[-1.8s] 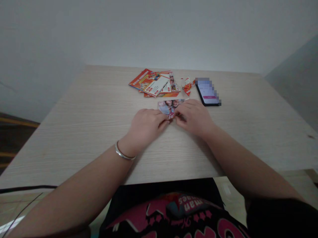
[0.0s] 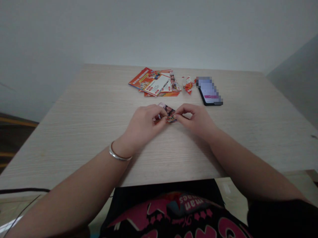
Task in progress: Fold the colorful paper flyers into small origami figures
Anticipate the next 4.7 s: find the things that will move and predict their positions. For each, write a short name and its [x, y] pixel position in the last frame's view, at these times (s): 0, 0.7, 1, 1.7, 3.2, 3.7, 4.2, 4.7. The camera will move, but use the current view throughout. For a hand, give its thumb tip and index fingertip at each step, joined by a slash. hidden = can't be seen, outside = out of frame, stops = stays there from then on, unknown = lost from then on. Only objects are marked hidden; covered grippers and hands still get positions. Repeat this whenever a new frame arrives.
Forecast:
colorful square paper flyer with blue and red sides: [169, 114] [173, 114] [174, 113] [168, 111] [166, 114] [166, 114] [164, 117] [164, 117]
left hand: [166, 118]/[166, 120] [159, 118]/[158, 122] [154, 119]/[153, 122] [148, 109]/[148, 111] [160, 130]/[164, 118] [161, 128]/[160, 121] [162, 125]/[157, 127] [167, 125]/[161, 128]
right hand: [175, 116]/[175, 118] [183, 109]/[187, 110] [185, 105]/[191, 108] [184, 112]/[186, 112] [174, 122]/[171, 109] [179, 118]/[171, 115] [174, 126]/[168, 116] [173, 131]/[170, 128]

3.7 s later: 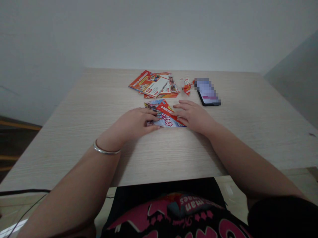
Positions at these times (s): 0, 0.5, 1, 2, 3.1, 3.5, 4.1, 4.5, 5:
colorful square paper flyer with blue and red sides: [165, 114] [163, 117] [163, 117] [160, 118] [160, 118] [160, 119] [162, 123] stops
left hand: [160, 127]/[159, 121] [161, 125]/[157, 127] [166, 125]/[160, 127] [159, 120]/[156, 119] [157, 119]/[155, 120] [155, 119]/[154, 121] [158, 120]/[158, 122] [166, 122]/[163, 117] [164, 126]/[163, 116]
right hand: [177, 118]/[170, 115] [173, 126]/[167, 116] [172, 131]/[169, 128] [171, 124]/[167, 123] [169, 120]/[176, 122] [169, 120]/[176, 122] [173, 122]/[180, 122] [173, 122]/[180, 123] [170, 122]/[176, 124]

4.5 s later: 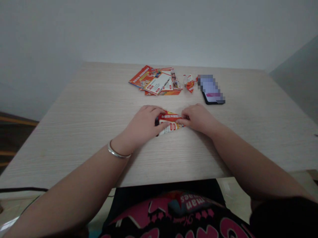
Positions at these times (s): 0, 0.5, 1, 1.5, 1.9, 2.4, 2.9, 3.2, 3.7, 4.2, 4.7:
colorful square paper flyer with blue and red sides: [165, 122] [166, 121] [167, 121] [168, 121] [169, 119] [167, 117] [161, 112] stops
left hand: [169, 121]/[166, 116] [167, 125]/[166, 114] [167, 125]/[165, 115] [173, 128]/[173, 126] [172, 127]/[175, 124] [176, 133]/[181, 125] [166, 125]/[173, 119] [175, 132]/[180, 119] [177, 136]/[180, 120] [177, 135]/[180, 120] [180, 138]/[179, 118]
right hand: [176, 121]/[183, 122] [173, 122]/[179, 123] [174, 122]/[180, 122] [174, 122]/[180, 122] [183, 121]/[189, 123] [184, 120]/[190, 122] [181, 116]/[186, 119] [183, 116]/[187, 119] [185, 117]/[188, 119] [190, 117]/[192, 120] [183, 117]/[186, 119]

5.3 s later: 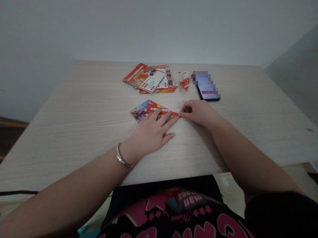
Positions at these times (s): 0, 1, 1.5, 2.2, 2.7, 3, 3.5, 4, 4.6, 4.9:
colorful square paper flyer with blue and red sides: [154, 110] [153, 111] [153, 110] [153, 110] [153, 111] [153, 111] [153, 112] [153, 113] [156, 111] [164, 117]
left hand: [175, 135]/[177, 116] [174, 133]/[178, 117] [174, 133]/[177, 118] [171, 133]/[174, 118] [162, 132]/[165, 121] [158, 133]/[163, 123] [149, 130]/[147, 133] [142, 125]/[136, 132] [161, 122]/[164, 118] [163, 118]/[158, 119]
right hand: [179, 114]/[183, 115] [182, 116]/[185, 114] [182, 113]/[184, 113] [177, 117]/[180, 116] [177, 117]/[181, 116] [177, 117]/[181, 116] [177, 117]/[182, 115] [178, 117]/[182, 115] [174, 121]/[174, 120] [171, 117]/[169, 117]

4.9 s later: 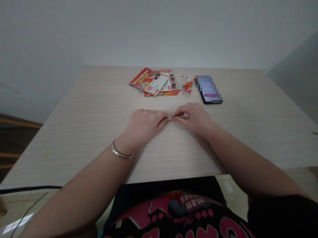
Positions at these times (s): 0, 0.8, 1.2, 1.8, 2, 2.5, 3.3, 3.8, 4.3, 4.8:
colorful square paper flyer with blue and red sides: [168, 118] [169, 117] [164, 115] [160, 112] [166, 114] [168, 117] [164, 112] [162, 109] [162, 119] [166, 123]
left hand: [167, 119]/[162, 120] [167, 116]/[163, 120] [161, 113]/[158, 117] [157, 111]/[156, 114] [161, 113]/[160, 116] [168, 118]/[166, 120] [159, 115]/[158, 118] [151, 113]/[152, 115] [154, 116]/[157, 112] [161, 125]/[163, 117]
right hand: [174, 118]/[173, 119] [175, 118]/[173, 119] [182, 114]/[180, 115] [188, 106]/[186, 106] [177, 112]/[177, 113] [170, 118]/[171, 121] [183, 114]/[186, 117] [189, 110]/[191, 113] [184, 111]/[182, 113] [180, 111]/[176, 107]

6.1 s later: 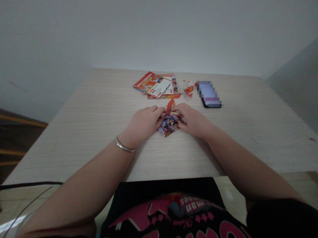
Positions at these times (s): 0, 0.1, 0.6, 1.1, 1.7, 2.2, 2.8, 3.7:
colorful square paper flyer with blue and red sides: [168, 121] [168, 119] [168, 115] [168, 116] [168, 116] [166, 116] [167, 115] [174, 112]
left hand: [160, 118]/[163, 113] [159, 116]/[160, 114] [152, 114]/[151, 107] [152, 114]/[155, 106] [151, 116]/[154, 112] [156, 120]/[160, 111] [154, 126]/[160, 112] [155, 119]/[156, 120]
right hand: [179, 121]/[170, 113] [179, 119]/[173, 110] [185, 116]/[184, 107] [185, 115]/[183, 108] [186, 116]/[184, 116] [179, 129]/[173, 119] [182, 122]/[177, 114] [189, 117]/[179, 111]

